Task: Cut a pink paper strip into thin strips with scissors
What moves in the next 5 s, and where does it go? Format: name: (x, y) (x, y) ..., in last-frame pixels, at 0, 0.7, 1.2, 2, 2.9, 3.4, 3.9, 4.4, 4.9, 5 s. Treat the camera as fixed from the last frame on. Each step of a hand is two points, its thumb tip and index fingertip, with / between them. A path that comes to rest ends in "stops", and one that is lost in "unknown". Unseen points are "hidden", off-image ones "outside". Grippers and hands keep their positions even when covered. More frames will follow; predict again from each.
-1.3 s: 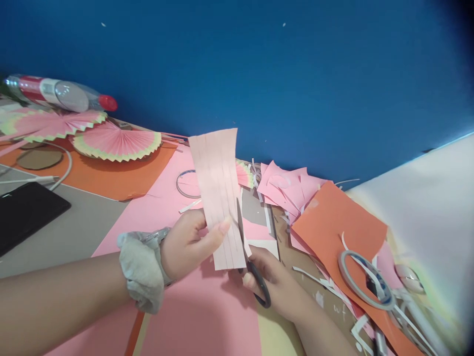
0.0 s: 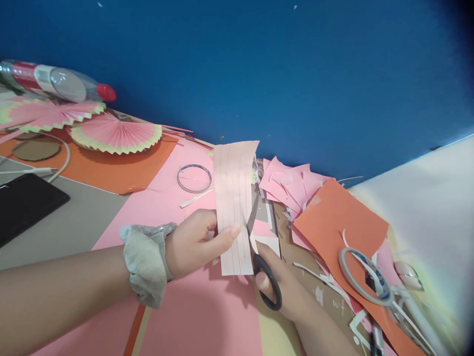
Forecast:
pale pink lined paper strip: (234, 208) (232, 210) (230, 209) (229, 207) (228, 204) (228, 203) stops
left hand: (243, 228)/(243, 250) (239, 222)/(241, 240) (233, 211)/(224, 237) (233, 210)/(227, 244) (232, 209)/(225, 239) (231, 208)/(222, 240) stops
right hand: (258, 276)/(225, 252) (253, 275)/(224, 248) (252, 273)/(225, 246) (251, 270)/(222, 247) (250, 266)/(224, 255) (249, 265)/(228, 262) (248, 263)/(239, 268) (243, 261)/(242, 269) stops

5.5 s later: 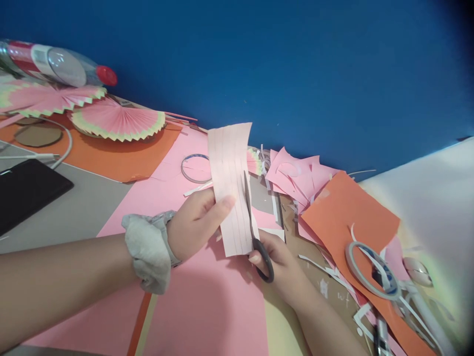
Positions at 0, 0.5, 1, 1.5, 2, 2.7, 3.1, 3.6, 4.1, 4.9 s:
pale pink lined paper strip: (231, 189) (232, 200) (236, 204) (235, 206) (235, 204) (235, 202) (234, 203) (235, 218) (241, 232) (240, 238)
left hand: (234, 195)/(225, 223) (236, 197)/(224, 222) (241, 204)/(238, 227) (241, 204)/(238, 226) (242, 203)/(236, 229) (240, 204)/(231, 229) (240, 205)/(232, 229) (235, 198)/(222, 222) (246, 212)/(237, 235) (243, 211)/(237, 234)
right hand: (246, 252)/(245, 262) (248, 258)/(247, 265) (251, 257)/(248, 264) (253, 256)/(242, 259) (250, 256)/(248, 261) (247, 253)/(253, 263) (247, 250)/(250, 264) (256, 265)/(246, 265) (266, 274)/(228, 251) (259, 271)/(238, 262)

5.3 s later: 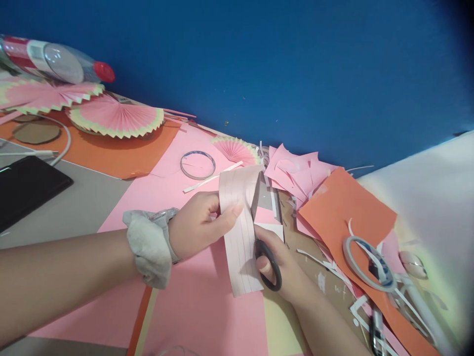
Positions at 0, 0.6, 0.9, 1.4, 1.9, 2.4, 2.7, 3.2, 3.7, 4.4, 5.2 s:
pale pink lined paper strip: (239, 228) (237, 225) (234, 227) (233, 229) (234, 225) (235, 228) (239, 235) (237, 234) (236, 229) (235, 227) (237, 240)
left hand: (241, 205)/(234, 227) (240, 200)/(235, 226) (235, 191)/(221, 221) (233, 191)/(221, 220) (233, 189)/(219, 223) (235, 193)/(225, 220) (240, 202)/(229, 229) (239, 200)/(230, 228) (239, 199)/(227, 227) (238, 199)/(234, 225) (242, 203)/(235, 228)
right hand: (258, 260)/(238, 252) (257, 256)/(256, 254) (257, 263)/(251, 257) (252, 257)/(254, 257) (249, 254)/(256, 256) (256, 264)/(245, 259) (260, 264)/(237, 255) (257, 260)/(246, 257) (254, 255)/(244, 255) (247, 250)/(245, 254) (252, 256)/(254, 256)

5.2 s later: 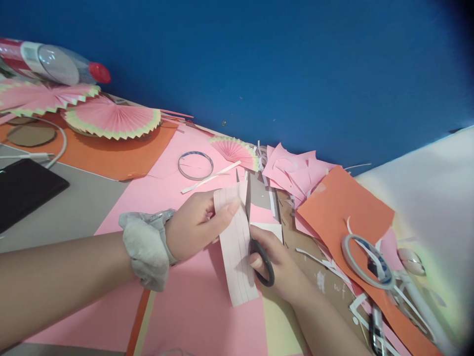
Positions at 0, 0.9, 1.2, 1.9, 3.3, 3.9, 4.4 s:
pale pink lined paper strip: (235, 241) (234, 242) (237, 253) (240, 257) (242, 262) stops
left hand: (240, 203)/(233, 229) (233, 196)/(225, 219) (240, 201)/(230, 227) (242, 204)/(228, 229) (245, 207)/(231, 233) stops
right hand: (250, 257)/(252, 257) (247, 255)/(247, 259) (256, 261)/(248, 261) (252, 258)/(236, 258) stops

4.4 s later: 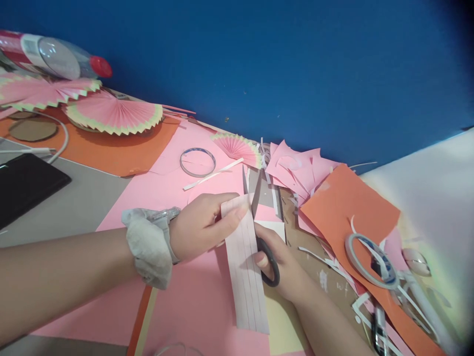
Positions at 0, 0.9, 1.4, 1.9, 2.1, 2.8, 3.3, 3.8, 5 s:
pale pink lined paper strip: (244, 260) (244, 260) (244, 258) (243, 260) (243, 259) (243, 261) (244, 268) (243, 266) (244, 272)
left hand: (248, 207)/(234, 231) (249, 206)/(234, 233) (249, 208)/(235, 232) (247, 210)/(233, 232) (246, 211)/(233, 233) (246, 211)/(231, 233) (242, 206)/(227, 225) (245, 207)/(231, 227) (248, 211)/(232, 233)

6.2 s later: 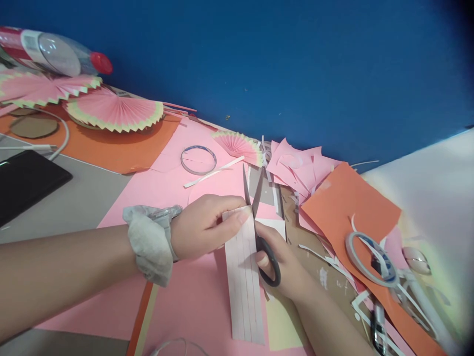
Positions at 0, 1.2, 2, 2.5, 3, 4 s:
pale pink lined paper strip: (243, 272) (240, 257) (227, 284) (224, 238) (247, 205) (229, 148)
black-handled scissors: (255, 225) (266, 211) (329, 211) (275, 221) (276, 228) (296, 213)
left hand: (249, 212)/(233, 235) (248, 194)/(235, 215) (252, 224)/(250, 236) (219, 171)/(209, 192) (241, 187)/(244, 189) (238, 186)/(233, 205)
right hand: (257, 257)/(242, 251) (251, 230)/(245, 233) (289, 203)/(296, 191) (243, 237)/(251, 232) (244, 232)/(263, 242) (280, 230)/(257, 219)

